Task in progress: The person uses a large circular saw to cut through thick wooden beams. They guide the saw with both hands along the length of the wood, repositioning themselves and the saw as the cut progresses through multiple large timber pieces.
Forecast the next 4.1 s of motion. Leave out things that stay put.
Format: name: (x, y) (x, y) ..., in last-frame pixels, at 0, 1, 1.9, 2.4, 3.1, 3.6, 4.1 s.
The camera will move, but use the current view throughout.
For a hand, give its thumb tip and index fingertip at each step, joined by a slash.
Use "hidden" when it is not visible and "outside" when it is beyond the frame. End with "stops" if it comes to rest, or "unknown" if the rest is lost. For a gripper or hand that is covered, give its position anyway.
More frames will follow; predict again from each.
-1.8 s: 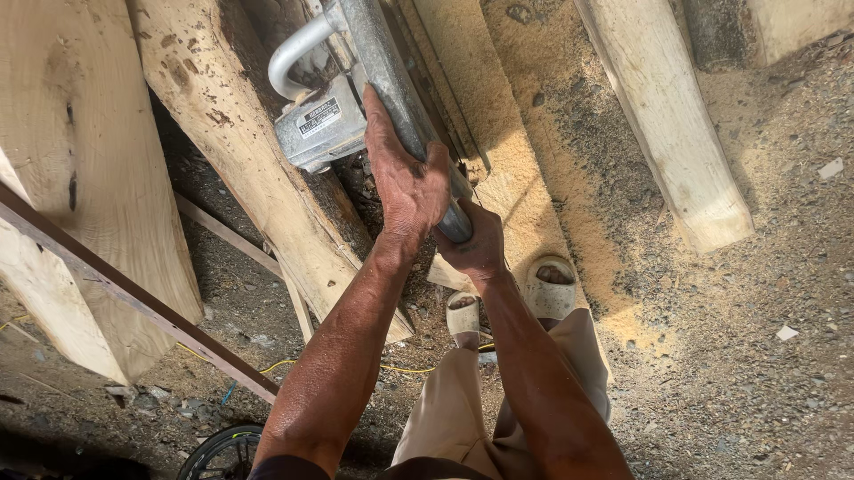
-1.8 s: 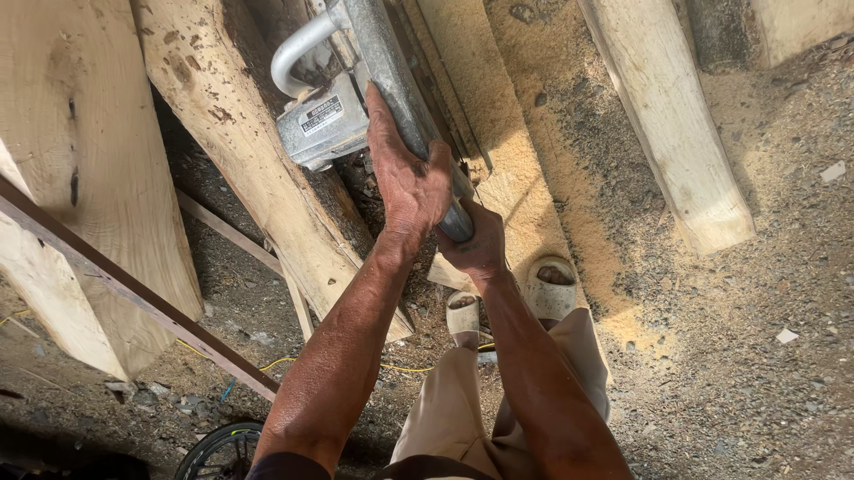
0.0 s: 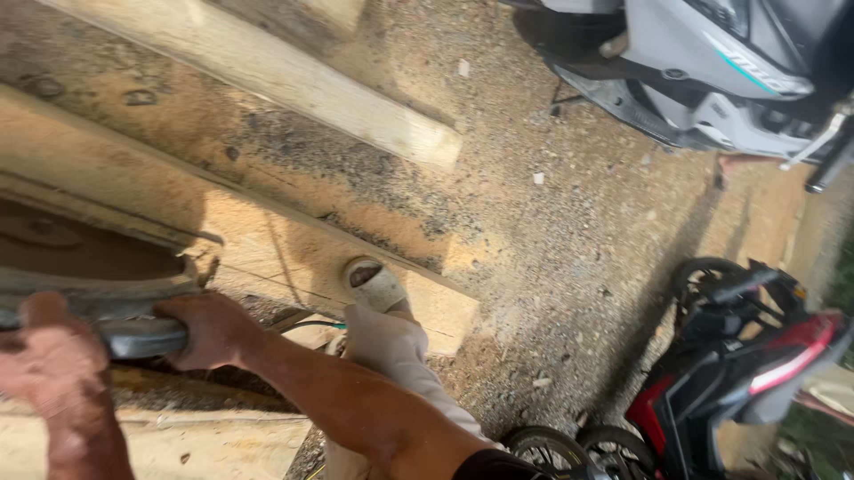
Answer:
large gray circular saw: (27, 280) outside outside outside outside outside outside
left hand: (95, 278)/outside (103, 289)/outside (84, 279)/outside (75, 276)/outside (62, 275)/outside (48, 267)/outside (36, 267)/outside
right hand: (172, 357)/(154, 316) (155, 348)/(161, 319) (139, 337)/(145, 308) (124, 340)/(127, 305) (120, 339)/(126, 301) (106, 330)/(109, 291) (99, 333)/(102, 296)

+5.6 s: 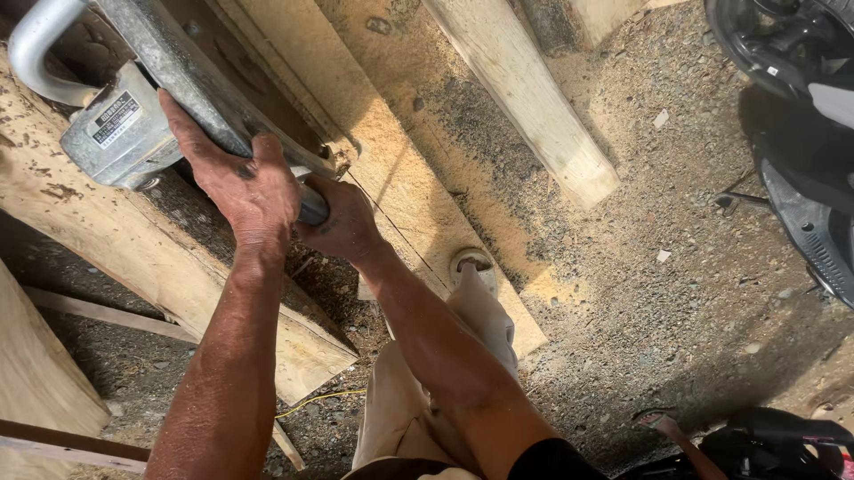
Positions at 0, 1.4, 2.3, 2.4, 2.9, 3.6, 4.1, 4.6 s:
large gray circular saw: (176, 77) (171, 124) (143, 77) (138, 72) (141, 65) (124, 51) (97, 50) (96, 18)
left hand: (268, 150)/(159, 100) (264, 112)/(198, 82) (254, 95)/(128, 50) (252, 97)/(126, 48) (251, 95)/(129, 46) (244, 86)/(120, 37) (233, 86)/(101, 37) (233, 68)/(104, 17)
right hand: (294, 219)/(294, 189) (275, 211)/(292, 189) (271, 196)/(284, 182) (271, 197)/(283, 181) (269, 193)/(283, 174) (259, 184)/(277, 164) (242, 182)/(254, 147) (250, 162)/(270, 145)

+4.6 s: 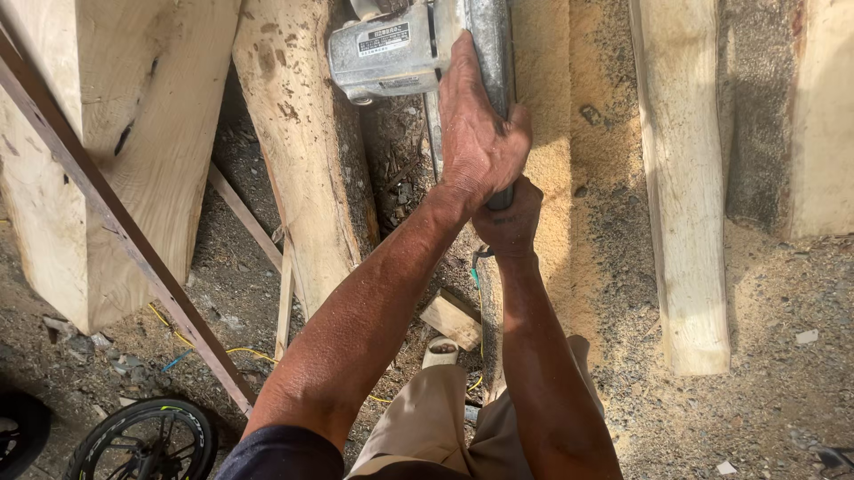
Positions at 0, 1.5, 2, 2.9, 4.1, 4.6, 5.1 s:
large gray circular saw: (451, 32) (444, 17) outside outside outside outside outside
left hand: (515, 113)/(461, 36) (503, 94)/(450, 5) (513, 79)/(448, 2) (496, 120)/(440, 27) (498, 101)/outside (498, 98)/outside (497, 85)/outside
right hand: (468, 182)/(488, 177) (468, 161)/(490, 142) (482, 149)/(492, 145) (463, 177)/(476, 155) (485, 120)/(503, 129) (479, 134)/(506, 136) (488, 121)/(509, 121)

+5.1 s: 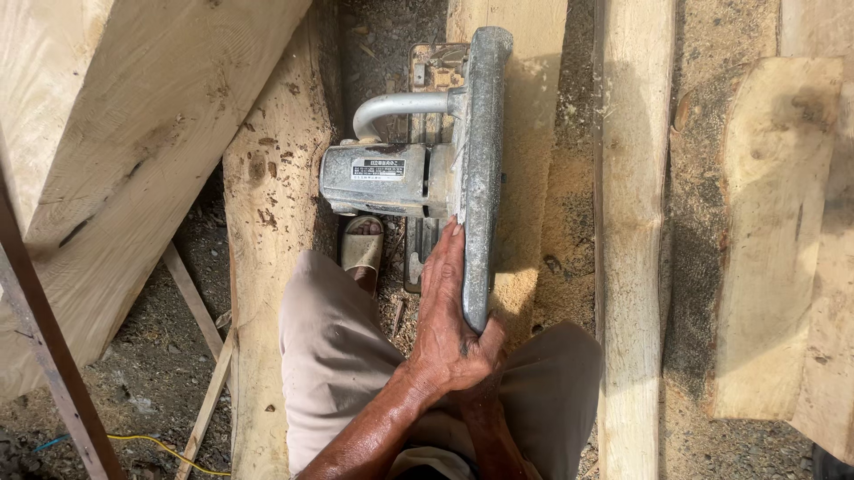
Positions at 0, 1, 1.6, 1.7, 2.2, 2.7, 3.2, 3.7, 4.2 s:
large gray circular saw: (451, 167) (453, 153) (452, 157) (456, 153) (459, 148) (456, 156) (458, 151) (454, 147) (457, 143)
left hand: (485, 321)/(448, 228) (492, 306)/(448, 220) (486, 318)/(449, 240) (487, 315)/(451, 236) (503, 313)/(450, 233) (472, 369)/(430, 306) (440, 221)/(448, 210) (427, 219)/(433, 230) (432, 215)/(445, 221)
right hand: (469, 310)/(487, 308) (475, 315)/(496, 311) (477, 322)/(496, 318) (476, 320)/(496, 317) (516, 327)/(514, 311) (446, 325)/(461, 320) (439, 320)/(450, 313) (434, 315)/(443, 313) (439, 307)/(449, 318)

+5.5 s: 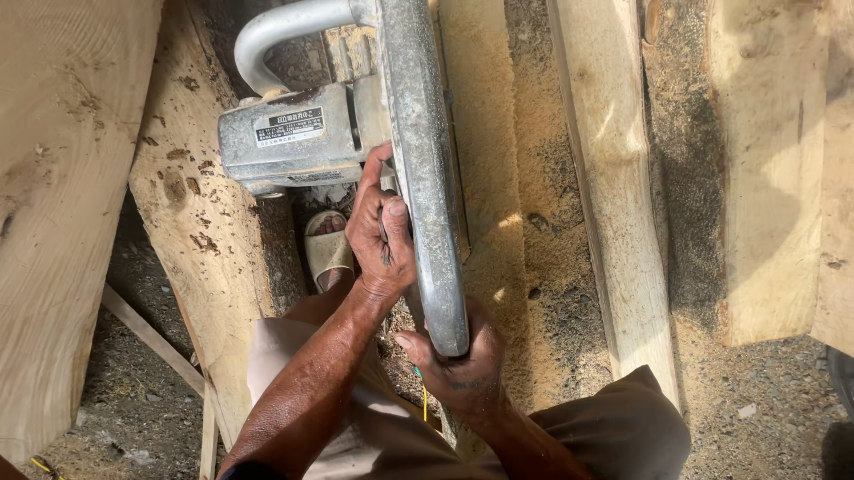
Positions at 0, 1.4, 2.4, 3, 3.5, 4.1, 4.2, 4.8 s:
large gray circular saw: (384, 109) (386, 101) (383, 78) (380, 68) (375, 60) (380, 52) stops
left hand: (398, 195)/(403, 210) (398, 186)/(406, 197) (395, 167)/(403, 184) (394, 156)/(399, 176) (393, 146)/(400, 166) (393, 141)/(400, 162) stops
right hand: (407, 334)/(439, 297) (418, 307)/(434, 305) (416, 295)/(431, 286) (412, 289)/(429, 284) (410, 285)/(428, 279) (413, 282)/(429, 277) (413, 283)/(428, 281) (413, 285)/(429, 272)

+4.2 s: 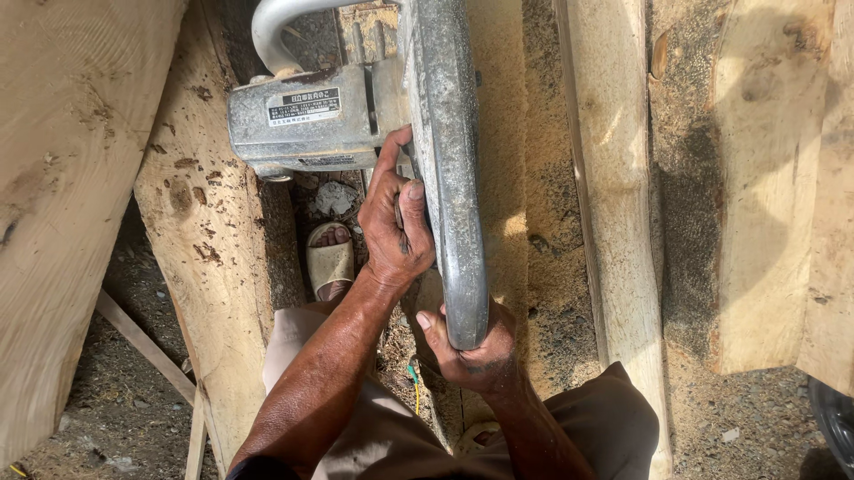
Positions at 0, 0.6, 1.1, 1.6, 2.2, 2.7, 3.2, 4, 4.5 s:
large gray circular saw: (404, 96) (407, 94) (411, 104) (399, 101) (414, 98) (417, 75) (409, 89) (414, 68) (402, 65)
left hand: (417, 178)/(418, 194) (415, 179)/(418, 190) (420, 179)/(417, 192) (424, 182)/(418, 191) (366, 46)/outside (383, 53)/(368, 59) (371, 44)/(354, 43) (385, 12)/(366, 20) (367, 20)/(351, 30)
right hand: (426, 315)/(441, 313) (426, 317)/(442, 304) (433, 315)/(452, 299) (440, 306)/(457, 295) (453, 313)/(466, 309) (447, 290)/(460, 298) (444, 292)/(472, 291) (434, 300)/(464, 292) (437, 295)/(467, 281)

